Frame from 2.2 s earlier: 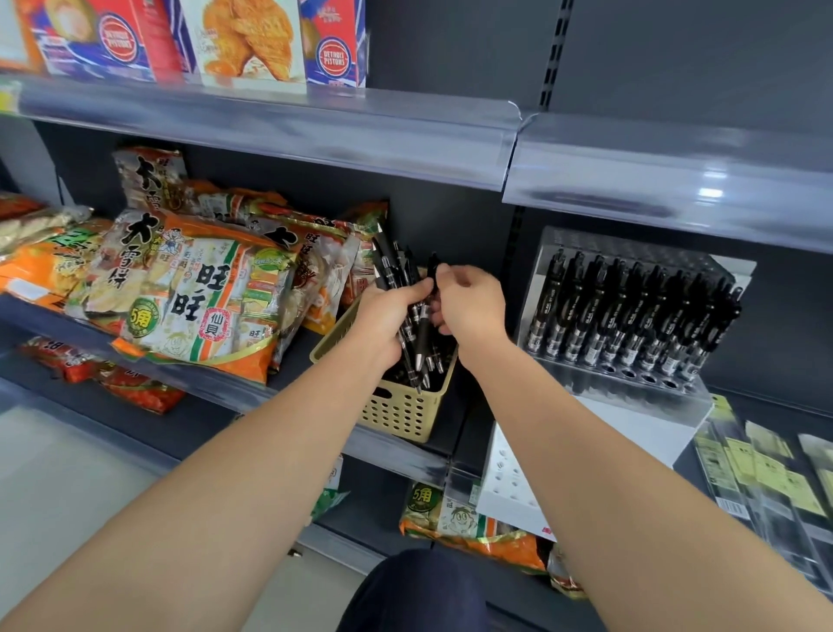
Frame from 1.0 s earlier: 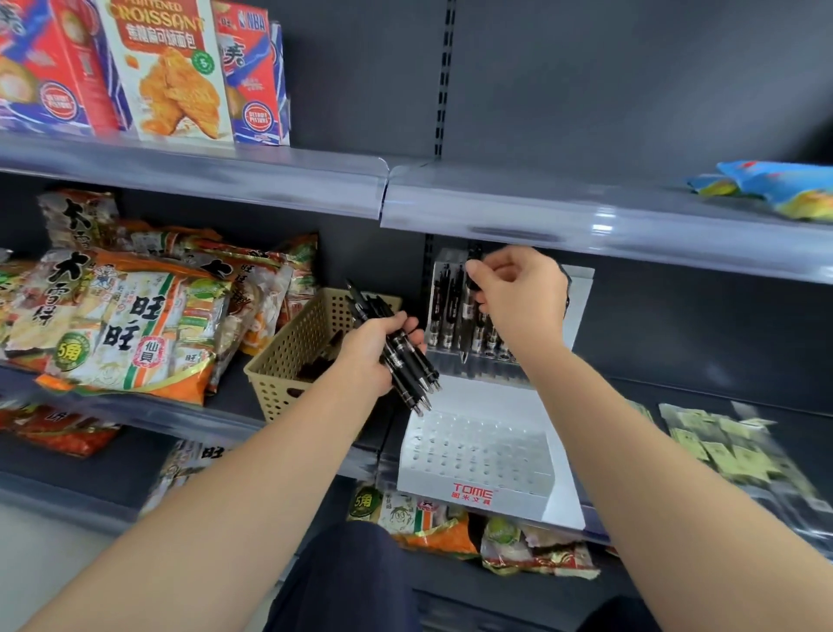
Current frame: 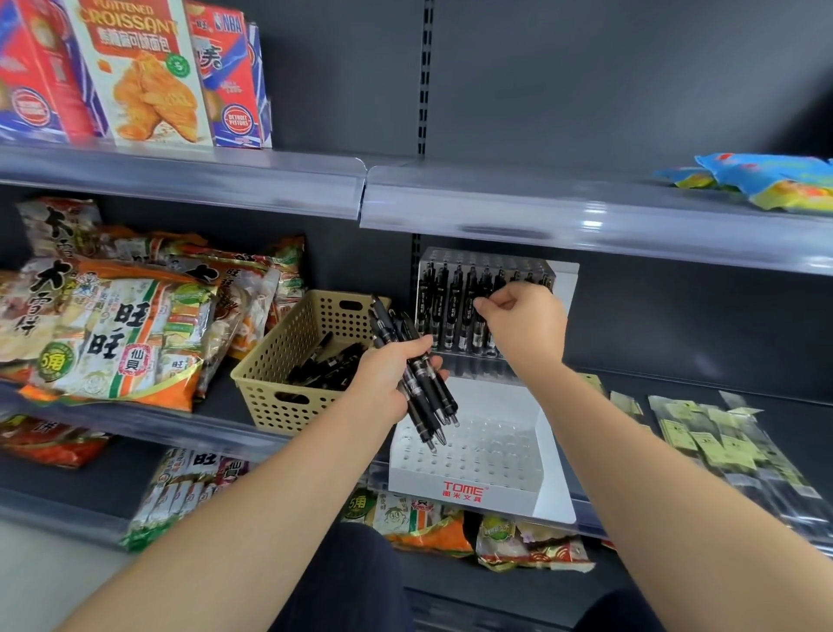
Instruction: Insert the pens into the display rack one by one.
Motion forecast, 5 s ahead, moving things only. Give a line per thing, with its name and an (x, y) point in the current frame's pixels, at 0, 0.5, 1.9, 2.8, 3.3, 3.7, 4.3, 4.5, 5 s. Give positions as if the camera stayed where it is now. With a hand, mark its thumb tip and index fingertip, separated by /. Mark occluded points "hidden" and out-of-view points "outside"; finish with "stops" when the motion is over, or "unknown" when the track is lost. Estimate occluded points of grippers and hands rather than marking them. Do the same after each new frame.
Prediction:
bunch of black pens: (414, 373) (421, 374) (435, 392) (441, 393) (439, 388) (443, 386) (451, 382) (455, 383) (455, 396)
black gel pen: hidden hidden (513, 297) (505, 319) (502, 318) (502, 318) hidden hidden hidden
black gel pen: hidden hidden hidden hidden hidden hidden (477, 359) (498, 361) (528, 308)
left hand: (438, 344)/(433, 352) (448, 346)/(447, 351) (468, 348)/(459, 362) (475, 347)/(462, 355) (474, 345)/(465, 353) (478, 344)/(468, 349) (492, 358)/(484, 347) (485, 346)/(487, 350) (485, 356)/(483, 364)
right hand: (480, 294)/(487, 306) (478, 304)/(491, 319) (509, 273)/(523, 292) (491, 311)/(517, 331) (486, 314)/(514, 328) (494, 314)/(516, 335) (472, 327)/(488, 345) (502, 301)/(510, 317) (545, 253)/(550, 267)

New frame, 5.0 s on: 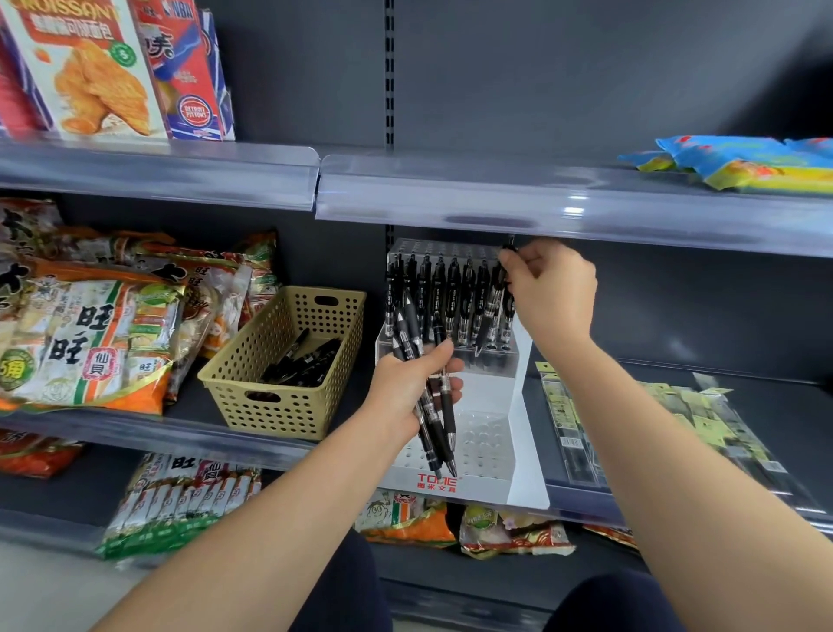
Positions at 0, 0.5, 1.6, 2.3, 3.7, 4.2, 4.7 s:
bunch of black pens: (424, 388) (419, 386) (438, 376) (435, 396) (432, 386) (427, 380) (432, 389)
black gel pen: hidden (442, 386) (478, 337) (512, 294) (501, 309) hidden hidden
black gel pen: hidden hidden hidden hidden (441, 400) (441, 393) (487, 320)
left hand: (453, 347)/(452, 354) (444, 337)/(433, 353) (471, 324)/(461, 339) (456, 323)/(453, 361) (454, 325)/(446, 345) (440, 318)/(453, 337) (427, 326)/(449, 342)
right hand: (508, 240)/(515, 254) (488, 269)/(497, 285) (479, 295)/(486, 308) (523, 254)/(529, 274) (491, 296)/(513, 319) (440, 336)/(452, 352) (492, 296)/(502, 306)

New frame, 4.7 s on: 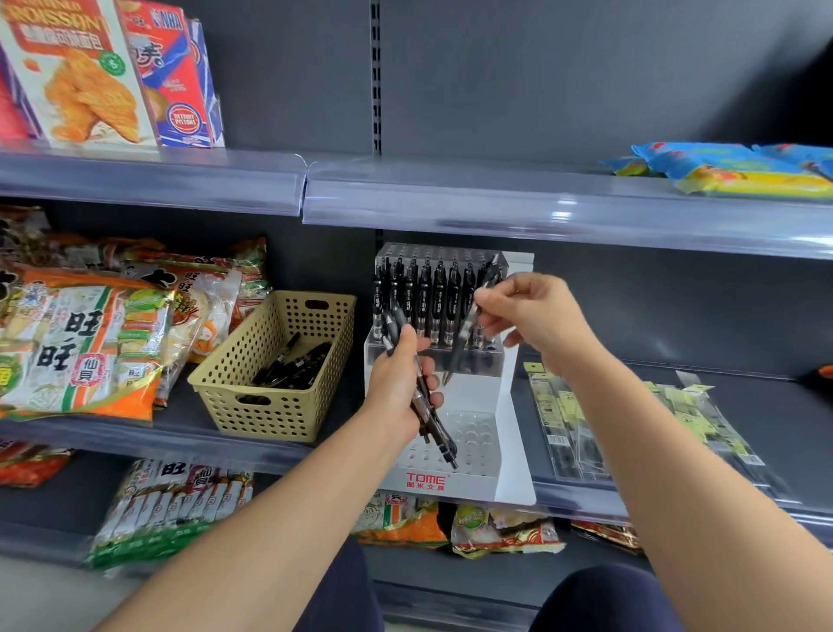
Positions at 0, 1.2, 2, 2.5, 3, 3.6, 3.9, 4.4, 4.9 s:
bunch of black pens: (419, 388) (420, 386) (409, 366) (402, 354) (439, 322) (444, 352) (452, 357) (442, 371) (439, 382)
black gel pen: (471, 321) (495, 312) hidden hidden hidden hidden hidden hidden hidden
black gel pen: hidden hidden hidden hidden hidden (459, 352) (466, 357) (496, 350) (496, 368)
left hand: (414, 327)/(436, 343) (416, 332)/(432, 343) (395, 320)/(418, 327) (398, 314)/(436, 332) (449, 315)/(455, 301) (448, 346)/(464, 344) (460, 355)/(467, 347) (449, 371)/(457, 364) (443, 380)/(453, 374)
right hand: (476, 297)/(486, 307) (496, 309)/(509, 330) (417, 380)/(397, 335) (400, 344)/(389, 341) (439, 287)/(445, 305) (466, 309)/(462, 291) (470, 322)/(489, 330) (499, 324)/(510, 334) (501, 346)/(507, 358)

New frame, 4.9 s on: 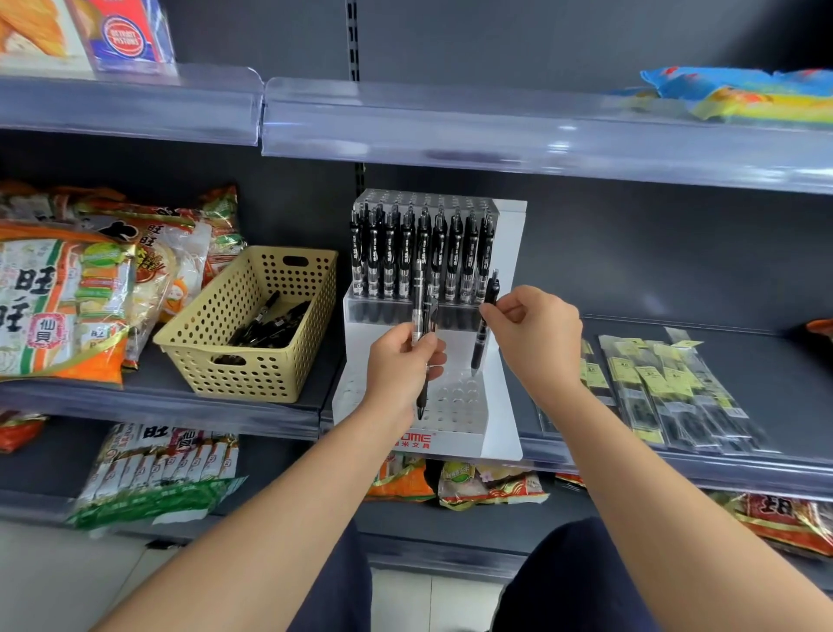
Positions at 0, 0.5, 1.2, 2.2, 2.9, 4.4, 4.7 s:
bunch of black pens: (423, 339) (426, 341) (426, 338) (440, 353) hidden hidden hidden
black gel pen: (484, 323) (477, 351) (474, 351) hidden hidden (474, 366) (474, 366)
black gel pen: hidden hidden hidden (452, 371) (480, 345) hidden hidden
black gel pen: hidden hidden hidden hidden (430, 343) (455, 344) (458, 326)
left hand: (428, 336)/(439, 329) (434, 337)/(445, 331) (433, 337)/(442, 333) (459, 344)/(467, 339) (424, 337)/(447, 331) (452, 342)/(460, 340) (437, 342)/(443, 328)
right hand: (490, 300)/(496, 312) (480, 331)/(490, 346) (477, 333)/(490, 346) (451, 328)/(455, 337) (482, 312)/(492, 327) (452, 304)/(466, 313) (459, 291)/(469, 299)

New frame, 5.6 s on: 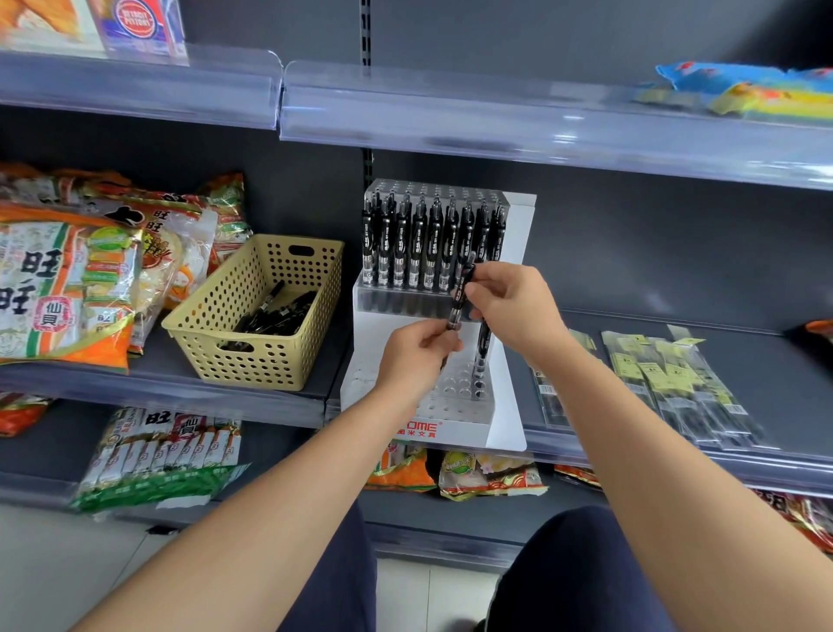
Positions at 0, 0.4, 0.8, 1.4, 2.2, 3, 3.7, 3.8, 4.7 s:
black gel pen: (458, 309) (468, 310) (469, 317) (466, 341) (468, 346) (459, 343) (464, 347) stops
left hand: (450, 330)/(464, 328) (454, 332)/(454, 319) (435, 338)/(444, 327) (418, 341)/(426, 328) (410, 339)/(417, 327) (420, 338)/(426, 327) stops
right hand: (469, 283)/(465, 279) (474, 273)/(491, 302) (471, 277)/(483, 298) (468, 308)/(477, 315) (476, 312)/(484, 319) (472, 303)/(486, 290) (463, 305)/(480, 310) (472, 305)/(487, 307) (459, 298)/(480, 286)

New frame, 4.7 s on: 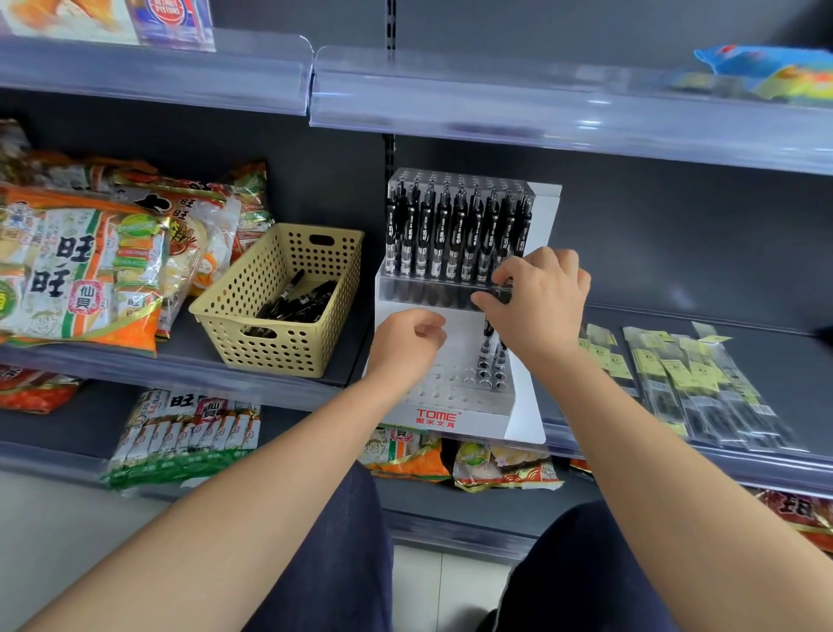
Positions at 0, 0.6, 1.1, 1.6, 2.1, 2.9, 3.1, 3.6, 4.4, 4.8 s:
black gel pen: hidden hidden hidden hidden (194, 506) (210, 567) (203, 585) (187, 505) (271, 251) hidden
left hand: (437, 325)/(444, 316) (357, 337)/(362, 326) (207, 412)/(216, 397) (150, 495)/(164, 495) (198, 535)/(195, 526) (204, 574)/(212, 561) (203, 570)/(219, 549) (167, 511)/(186, 503) (268, 251)/(258, 265) unknown
right hand: (481, 289)/(502, 278) (374, 330)/(373, 322) (247, 387)/(253, 381) (175, 468)/(181, 461) (192, 502)/(198, 500) (196, 500)/(203, 503) (198, 516)/(202, 510) (167, 462)/(185, 460) (276, 297)/(289, 311) (296, 303)/(306, 315)

